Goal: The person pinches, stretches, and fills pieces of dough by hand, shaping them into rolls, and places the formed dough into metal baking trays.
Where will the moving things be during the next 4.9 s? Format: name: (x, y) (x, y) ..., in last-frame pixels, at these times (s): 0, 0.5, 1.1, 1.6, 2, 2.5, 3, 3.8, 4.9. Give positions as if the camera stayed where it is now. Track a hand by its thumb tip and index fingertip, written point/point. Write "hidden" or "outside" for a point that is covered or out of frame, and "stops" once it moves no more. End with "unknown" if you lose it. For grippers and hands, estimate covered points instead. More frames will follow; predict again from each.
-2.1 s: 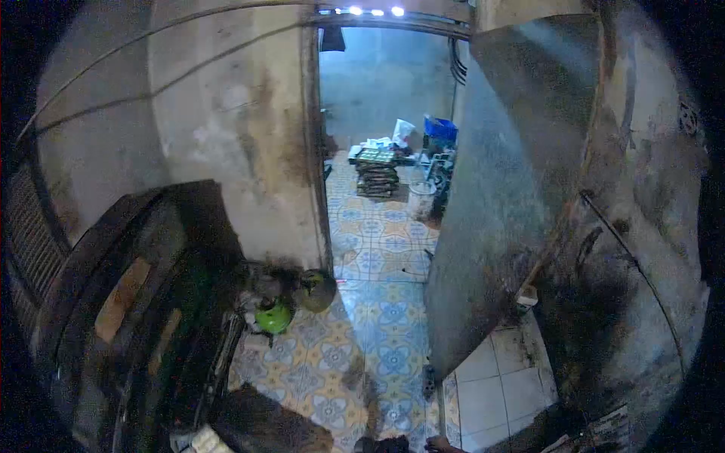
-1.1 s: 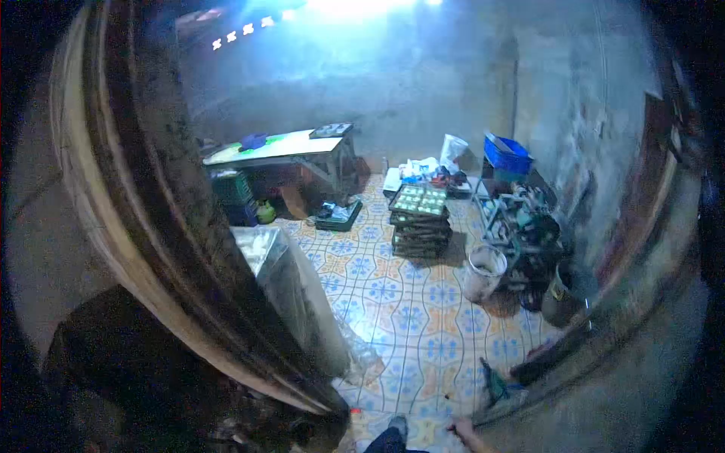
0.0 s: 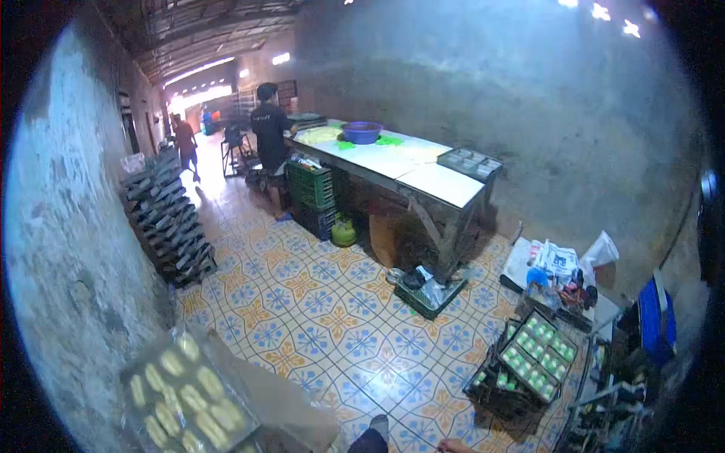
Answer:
cream dough piece: hidden hidden hidden hidden (405, 145) (415, 131) (373, 145) (376, 136) (371, 141)
left hand: (330, 443)/(333, 448) (342, 308)/(341, 311) (316, 242)/(318, 247) (341, 160)/(341, 162) (362, 152)/(359, 150) (364, 152)/(363, 152) (370, 139)/(374, 142) (360, 125)/(371, 127) (369, 137)/(371, 137)
right hand: (444, 429)/(438, 433) (409, 336)/(408, 343) (369, 202)/(368, 202) (395, 150)/(396, 150) (402, 143)/(402, 142) (412, 123)/(414, 124) (370, 136)/(373, 133) (369, 127)/(374, 133) (371, 136)/(373, 133)

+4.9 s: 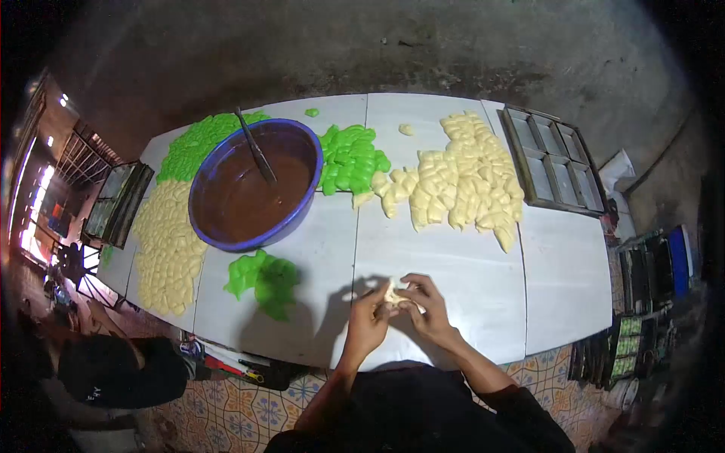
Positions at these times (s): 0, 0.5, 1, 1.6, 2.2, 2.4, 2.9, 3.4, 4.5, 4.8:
cream dough piece: (394, 294) (402, 323) (398, 315) (394, 305) stops
green dough piece: hidden hidden hidden (299, 266) (341, 264) (358, 263) stops
green dough piece: hidden hidden hidden hidden hidden hidden (331, 268) (468, 297) stops
green dough piece: hidden hidden hidden hidden hidden hidden hidden (267, 303) (498, 283) (499, 282)
green dough piece: hidden hidden hidden hidden hidden hidden hidden hidden (287, 328) (430, 334)
left hand: (391, 303)/(391, 285) (405, 319)/(397, 304) (280, 315)/(269, 307) (282, 269)/(283, 259) (273, 300)/(263, 284) (247, 274)/(245, 260) (312, 270)/(309, 256) (274, 299)/(263, 288) (288, 323)/(285, 316) (424, 339)/(408, 303)
right hand: (403, 302)/(402, 285) (406, 311)/(405, 294) (339, 288)/(336, 275) (382, 246)/(377, 243) (304, 270)/(305, 254) (264, 266)/(266, 257) (444, 271)/(445, 263) (394, 290)/(400, 276) (500, 293)/(507, 282) (428, 321)/(420, 315)

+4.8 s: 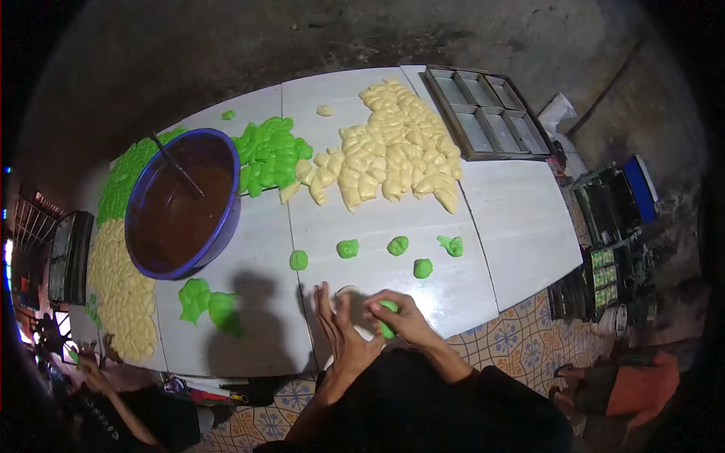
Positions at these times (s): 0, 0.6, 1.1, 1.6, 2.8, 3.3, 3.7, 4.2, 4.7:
green dough piece: (387, 317) (435, 274) stops
green dough piece: hidden (225, 303) (283, 296) (471, 258) stops
green dough piece: hidden hidden (259, 322) (393, 319) (470, 281) stops
green dough piece: hidden hidden hidden hidden hidden hidden (205, 298) (334, 331) (336, 332)
green dough piece: hidden hidden hidden hidden hidden hidden hidden (195, 300) (275, 344)
left hand: (380, 326)/(349, 294) (230, 311)/(206, 315) (249, 329)/(242, 314) (398, 327)/(401, 313) (389, 297)/(387, 278) (215, 313)/(202, 307) (199, 316)/(184, 307) (177, 337)/(177, 332) (303, 370)/(299, 372)
right hand: (378, 307)/(369, 302) (282, 288)/(268, 275) (272, 306)/(264, 297) (469, 291)/(477, 270) (438, 296)/(446, 276) (275, 291)/(270, 284) (196, 310)/(196, 299) (336, 346)/(320, 332) (239, 314)/(223, 309)

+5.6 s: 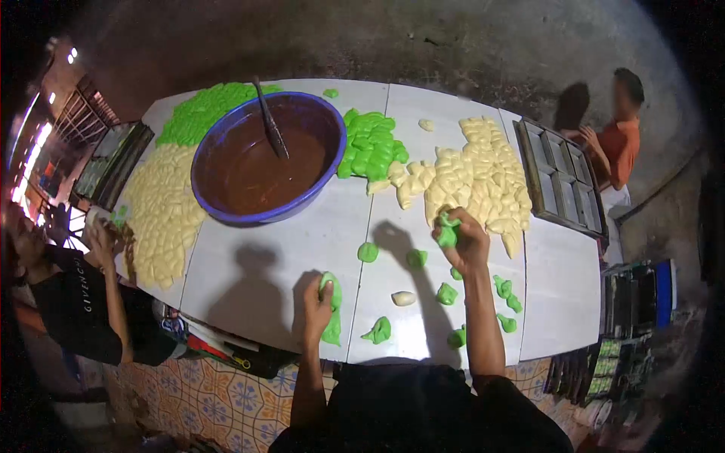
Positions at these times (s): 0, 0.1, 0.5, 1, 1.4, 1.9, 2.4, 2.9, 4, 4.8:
green dough piece: (447, 230) (403, 232) stops
green dough piece: (330, 294) (346, 285) (372, 287) (470, 237) stops
green dough piece: hidden hidden hidden (348, 308) (347, 306) (503, 324) (445, 339) (430, 341) (426, 306) (308, 154)
green dough piece: hidden hidden hidden hidden hidden hidden (392, 336) (382, 348) hidden (378, 331)
left hand: (333, 284)/(330, 277) (351, 286)/(347, 274) (370, 297)/(365, 278) (334, 284)/(334, 266) (335, 300)/(343, 290) (326, 290)/(329, 288) (410, 326)/(418, 315) (406, 327)/(405, 341) (420, 317)/(410, 295) (305, 138)/(307, 147)
right hand: (451, 228)/(439, 218) (428, 233)/(427, 220) (377, 286)/(375, 277) (458, 252)/(470, 228) (356, 327)/(350, 314) (521, 323)/(503, 318) (449, 338)/(442, 331) (438, 344)/(437, 335) (431, 308)/(427, 290) (427, 280)/(417, 239)

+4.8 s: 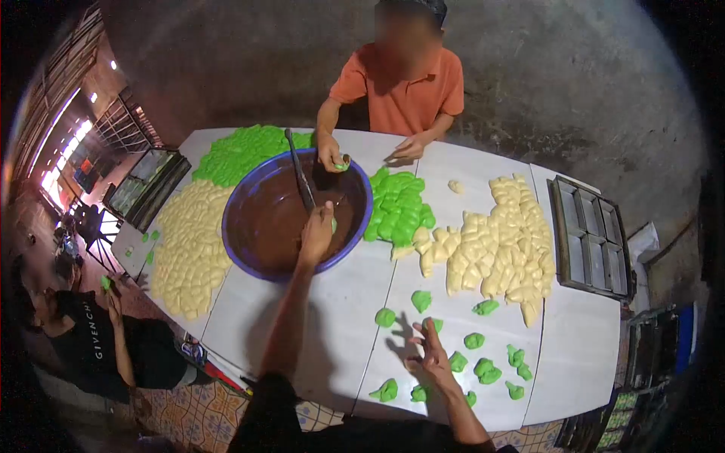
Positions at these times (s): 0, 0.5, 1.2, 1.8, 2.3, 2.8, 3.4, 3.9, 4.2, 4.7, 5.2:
green dough piece: (332, 225) (382, 313) (423, 387) (414, 353) (417, 358) (417, 358) hidden hidden hidden hidden hidden
cream dough piece: hidden hidden hidden hidden hidden (436, 309) (431, 391) (411, 381) (333, 234) (398, 302) (434, 375)
left hand: (330, 210)/(333, 216) (353, 282)/(385, 297) (417, 379)/(415, 379) (375, 367)/(371, 355) (363, 355)/(363, 351) (376, 352)/(380, 344) (411, 375)/(408, 364) (365, 363)/(403, 363) (320, 219)/(336, 229) (353, 271)/(387, 286) (417, 370)/(420, 359)
right hand: (429, 361)/(429, 316) (408, 334)/(401, 323) (420, 389)/(419, 378) (411, 363)/(408, 343) (412, 350)/(414, 308) (423, 324)/(429, 315) (421, 378)/(421, 364) (399, 384)/(401, 345) (434, 350)/(426, 310) (412, 325)/(404, 315) (430, 365)/(432, 354)

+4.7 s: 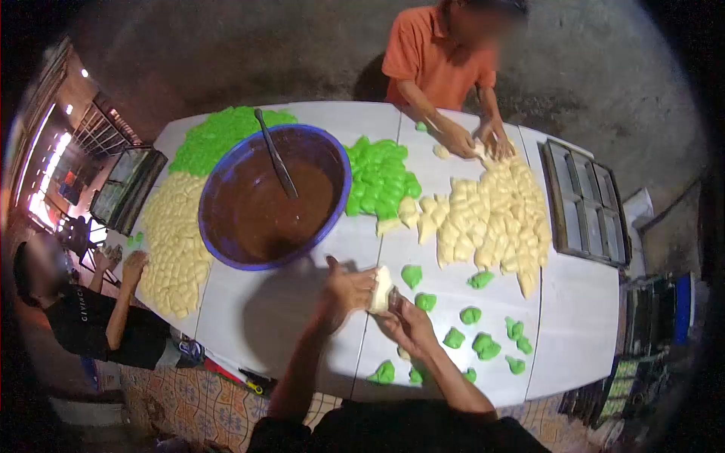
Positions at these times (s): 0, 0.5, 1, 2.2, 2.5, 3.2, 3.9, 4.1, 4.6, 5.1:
cream dough piece: (404, 353) hidden hidden (571, 269) (581, 237) (572, 243) stops
green dough piece: hidden hidden hidden (569, 272) (577, 240) stops
cream dough piece: (381, 290) (426, 370) (419, 404) (591, 278) (591, 241) (615, 271) hidden hidden hidden hidden
green dough piece: (382, 373) (382, 373) hidden hidden hidden (477, 350) (361, 256) (301, 227) (395, 314) (415, 363)
left hand: (331, 255)/(371, 267) (411, 355)/(413, 343) (406, 375)/(403, 359) (401, 360)/(412, 368) (445, 347)/(457, 358) (488, 364)/(481, 340) (295, 251)/(348, 249) (310, 188)/(315, 213) (356, 298)/(387, 299) (410, 373)/(412, 365)
right hand: (401, 307)/(393, 295) (424, 350)/(425, 339) (409, 373)/(401, 349) (567, 273)/(568, 261) (581, 233)/(591, 225) (494, 365)/(494, 346) (426, 366)/(422, 304) (412, 341)/(422, 299) (411, 321)/(402, 318) (425, 380)/(425, 365)

